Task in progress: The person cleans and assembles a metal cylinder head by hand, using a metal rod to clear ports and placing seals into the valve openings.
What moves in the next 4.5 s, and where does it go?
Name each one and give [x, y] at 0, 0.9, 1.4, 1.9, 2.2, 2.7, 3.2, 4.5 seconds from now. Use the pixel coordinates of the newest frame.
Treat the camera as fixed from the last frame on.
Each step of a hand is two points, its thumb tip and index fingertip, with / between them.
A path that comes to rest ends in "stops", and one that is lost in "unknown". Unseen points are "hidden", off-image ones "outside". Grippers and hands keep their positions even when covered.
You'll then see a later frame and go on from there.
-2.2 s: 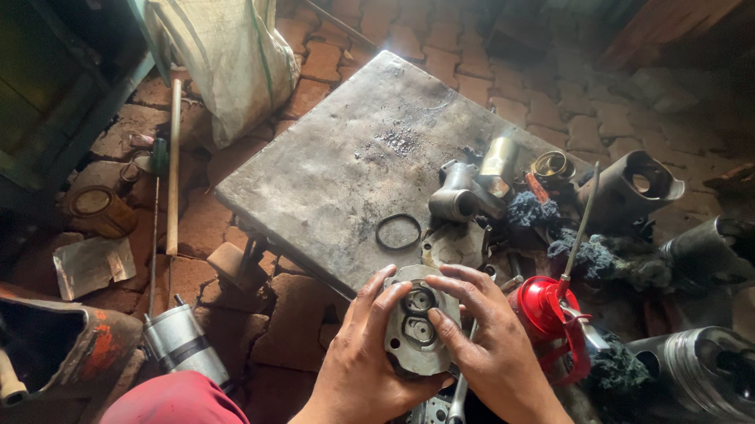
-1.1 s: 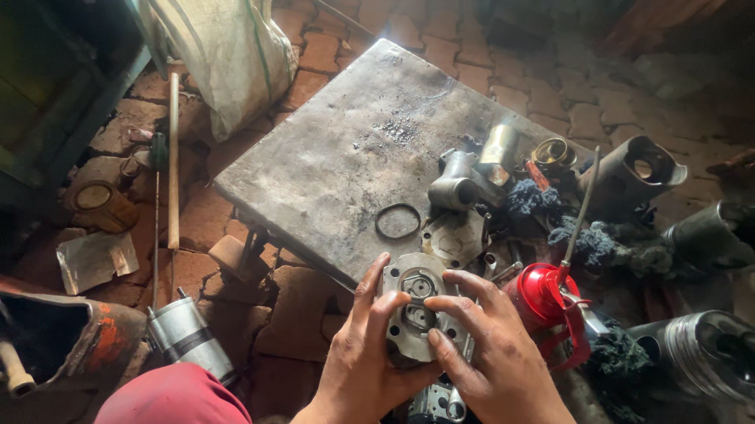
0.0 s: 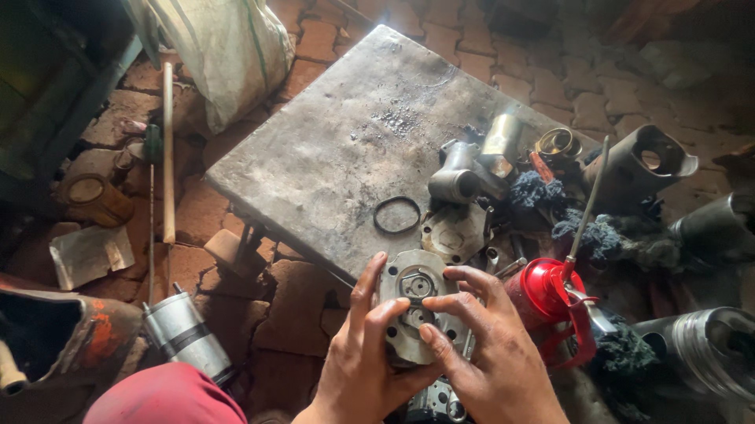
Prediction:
left hand: [444, 360]/[399, 295] [441, 358]/[392, 288] [441, 355]/[401, 286] [443, 347]/[401, 287] [444, 347]/[400, 287] [444, 351]/[408, 286] [445, 351]/[414, 285] [443, 348]/[404, 283]
right hand: [425, 333]/[428, 302] [421, 333]/[415, 299] [421, 331]/[417, 297] [425, 322]/[442, 289] [429, 319]/[453, 288] [432, 303]/[457, 283] [434, 304]/[458, 278] [418, 323]/[426, 258]

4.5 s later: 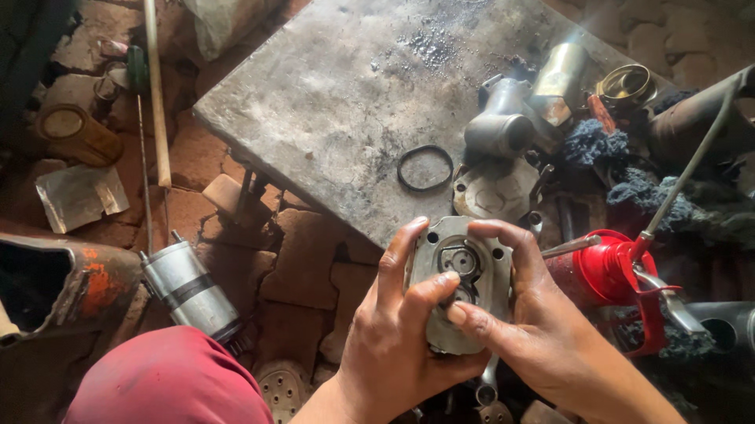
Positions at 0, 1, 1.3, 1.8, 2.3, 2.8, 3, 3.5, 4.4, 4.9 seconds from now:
metal cylinder head: [460, 283] [458, 283] [456, 293] [460, 300] [458, 306] [451, 312] [452, 313] [456, 303] stops
metal valve rod with disc head: [566, 247] [566, 247] [563, 251] [557, 256] [658, 300] [485, 304] [495, 298] [610, 280] [500, 316] [502, 313]
left hand: [487, 349]/[446, 273] [484, 345]/[425, 272] [493, 351]/[426, 282] [494, 357]/[434, 295] [493, 362]/[417, 276] [490, 370]/[413, 275] [488, 371]/[414, 280] [495, 367]/[431, 292] [485, 359]/[434, 286] [483, 360]/[439, 284]
right hand: [456, 315]/[467, 234] [440, 298]/[464, 235] [469, 310]/[519, 250] [532, 272]/[565, 240] [693, 294]/[661, 286] [491, 304]/[499, 292] [481, 290]/[494, 281] [583, 275]/[561, 280] [448, 339]/[465, 291] [455, 337]/[461, 290]

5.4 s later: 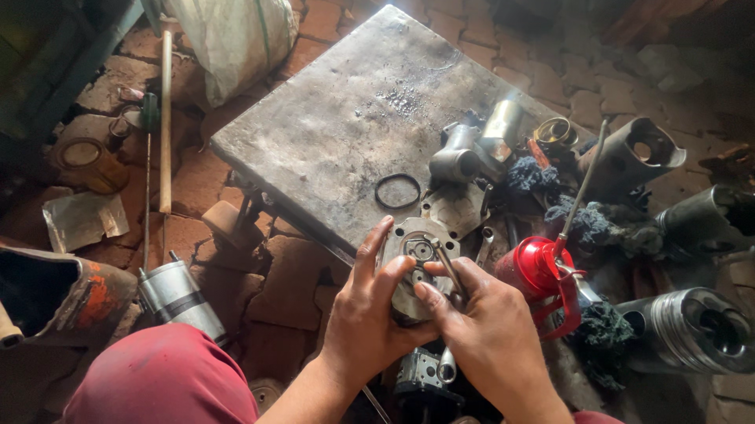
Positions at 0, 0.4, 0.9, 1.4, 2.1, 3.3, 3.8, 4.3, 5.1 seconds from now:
metal valve rod with disc head: [452, 274] [447, 297] [445, 321] [440, 343] [430, 333] hidden [528, 281] [508, 249] [479, 259]
right hand: [420, 291]/[426, 264] [428, 299]/[433, 276] [433, 327]/[429, 288] [437, 341]/[425, 288] [438, 352]/[416, 275] [449, 309]/[450, 271] [543, 238]/[499, 273] [521, 296]/[527, 278] [474, 257]/[475, 241]

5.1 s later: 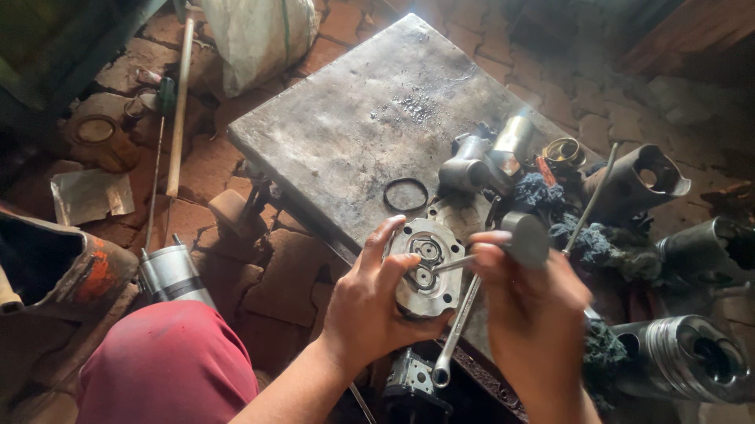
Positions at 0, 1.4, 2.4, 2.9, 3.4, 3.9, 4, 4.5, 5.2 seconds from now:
metal valve rod with disc head: [490, 253] [495, 221] [472, 223] [481, 255] [483, 261] [459, 261] [463, 261] [476, 268] [476, 242]
right hand: [485, 250]/[486, 237] [449, 235]/[450, 227] [431, 257]/[427, 248] [482, 256]/[487, 229] [484, 265]/[540, 199] [471, 262]/[512, 205] [471, 261]/[510, 207] [485, 263]/[517, 214] [486, 236]/[519, 186]

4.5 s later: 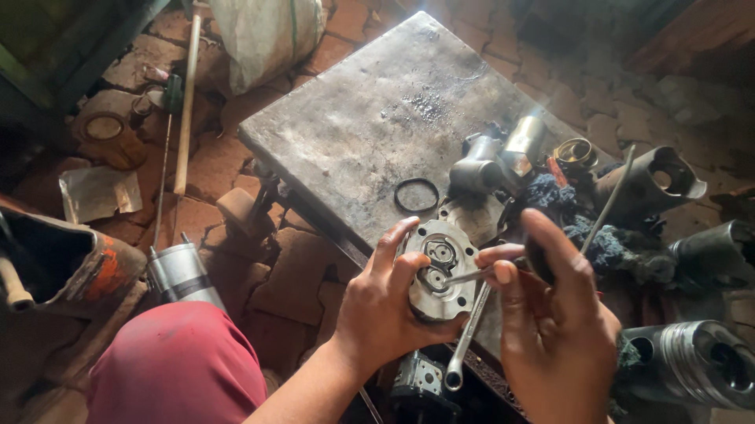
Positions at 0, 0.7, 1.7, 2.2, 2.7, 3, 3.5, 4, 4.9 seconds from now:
metal valve rod with disc head: [495, 271] [496, 244] [473, 235] [486, 239] [504, 249] [519, 247] [498, 262] [467, 254] [470, 235]
left hand: [464, 320]/[423, 255] [464, 319]/[424, 254] [469, 319]/[416, 245] [466, 317]/[422, 249] [464, 315]/[425, 253] [464, 314]/[425, 252] [465, 314]/[424, 250] [468, 317]/[418, 239] [467, 313]/[418, 236]
right hand: [505, 266]/[539, 217] [505, 238]/[542, 188] [476, 227]/[510, 173] [495, 231]/[527, 180] [513, 239]/[550, 189] [522, 247]/[566, 196] [492, 264]/[530, 213] [469, 257]/[505, 201] [469, 235]/[504, 177]

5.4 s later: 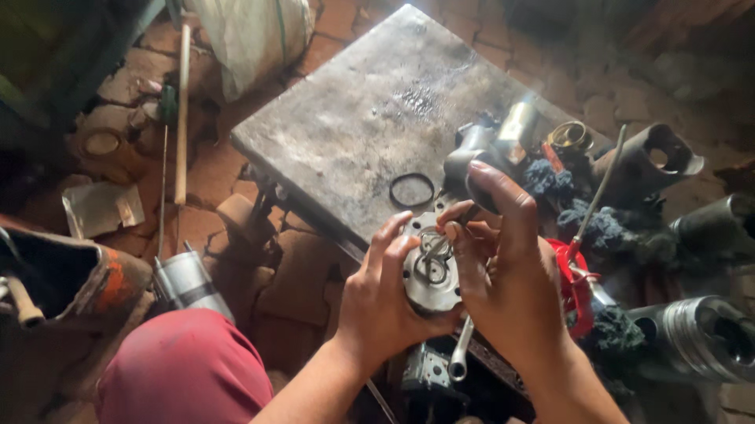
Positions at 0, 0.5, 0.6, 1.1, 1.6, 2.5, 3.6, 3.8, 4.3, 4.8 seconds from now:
metal valve rod with disc head: [455, 227] [468, 225] [473, 231] [481, 236] [491, 245] [485, 275] hidden hidden hidden hidden
black rubber ring: [412, 190] [412, 190] [412, 190] [412, 190] [412, 190] [412, 190] [412, 190] [386, 190] stops
right hand: [457, 232]/[487, 172] [465, 229]/[507, 176] [465, 232]/[504, 179] [470, 242]/[516, 192] [482, 253]/[535, 203] [484, 290]/[485, 245] [444, 207]/[443, 207] [425, 198]/[422, 186] [420, 201]/[432, 183] [435, 199]/[446, 195]

